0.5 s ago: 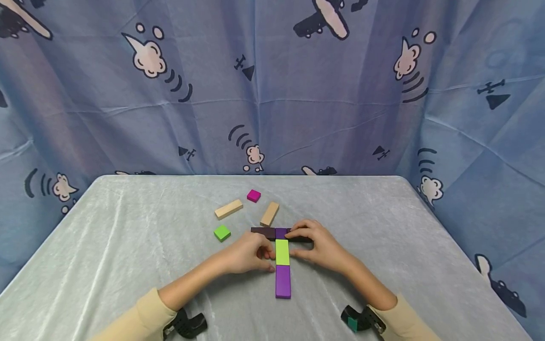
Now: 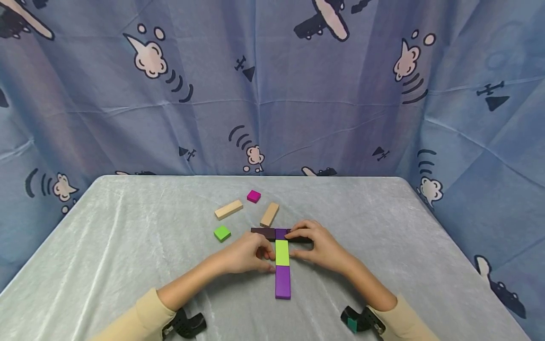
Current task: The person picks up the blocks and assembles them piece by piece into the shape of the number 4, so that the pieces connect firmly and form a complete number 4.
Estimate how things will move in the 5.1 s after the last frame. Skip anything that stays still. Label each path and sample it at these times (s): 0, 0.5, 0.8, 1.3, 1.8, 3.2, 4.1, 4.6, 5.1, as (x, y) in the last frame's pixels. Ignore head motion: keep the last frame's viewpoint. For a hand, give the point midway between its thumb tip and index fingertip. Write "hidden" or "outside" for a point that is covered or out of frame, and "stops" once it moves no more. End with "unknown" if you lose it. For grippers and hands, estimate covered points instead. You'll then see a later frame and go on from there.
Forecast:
left hand: (283, 265) (284, 246) (282, 239) (284, 243) (286, 251) (293, 254) stops
right hand: (297, 246) (297, 245) (297, 244) (297, 242) (295, 238) (285, 214) (275, 210) stops

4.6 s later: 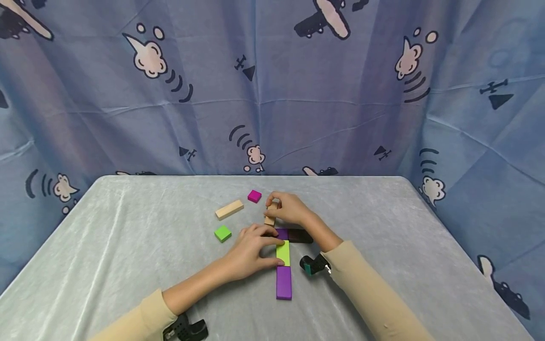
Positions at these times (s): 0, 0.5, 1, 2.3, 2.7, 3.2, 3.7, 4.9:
right hand: (275, 209) (278, 207) (280, 208) (287, 210) (287, 210) (287, 211) (288, 211) (292, 228)

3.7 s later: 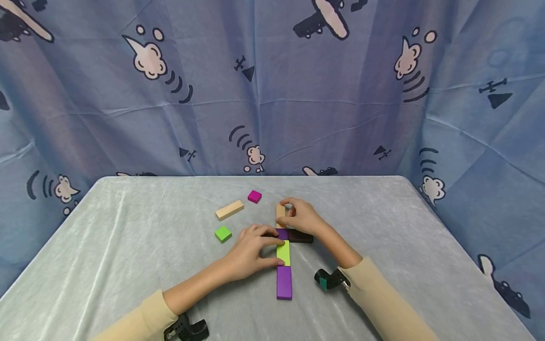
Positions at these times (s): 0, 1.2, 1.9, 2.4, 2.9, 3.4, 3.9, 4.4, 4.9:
small green square block: (223, 234) (223, 234) (223, 234) (223, 234) (223, 234) (224, 233) (227, 231) (234, 232) (236, 232)
left hand: (294, 253) (291, 249) (281, 236) (259, 223) (245, 226) (239, 230) (242, 229) (247, 229) (252, 229)
right hand: (288, 211) (292, 228) (293, 229) (296, 230) (300, 235) (299, 234) (294, 232) stops

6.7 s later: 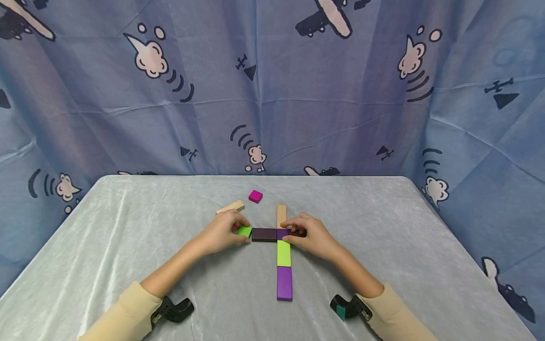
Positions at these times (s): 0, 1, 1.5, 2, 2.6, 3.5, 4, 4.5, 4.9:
left hand: (259, 234) (260, 233) (259, 222) (253, 213) (246, 206) (242, 208) (241, 208) (243, 209) (247, 210)

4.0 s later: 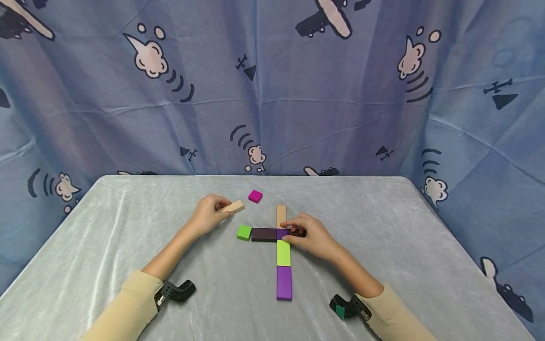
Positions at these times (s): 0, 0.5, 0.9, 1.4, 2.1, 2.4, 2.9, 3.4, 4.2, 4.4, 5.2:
light wooden rectangular block: (231, 208) (233, 210) (236, 212) (244, 210) (254, 212) stops
left hand: (241, 208) (243, 209) (247, 210) (253, 210) (264, 212) stops

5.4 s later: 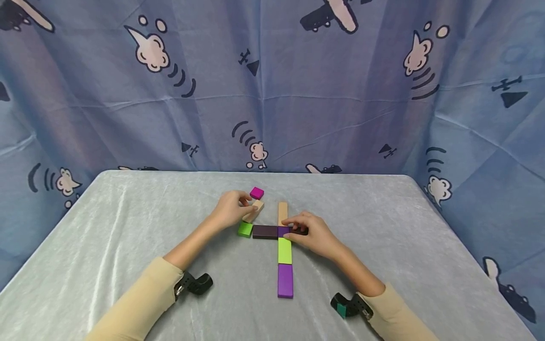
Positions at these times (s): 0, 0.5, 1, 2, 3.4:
left hand: (264, 204) (265, 191) (269, 191) (275, 197) (261, 211)

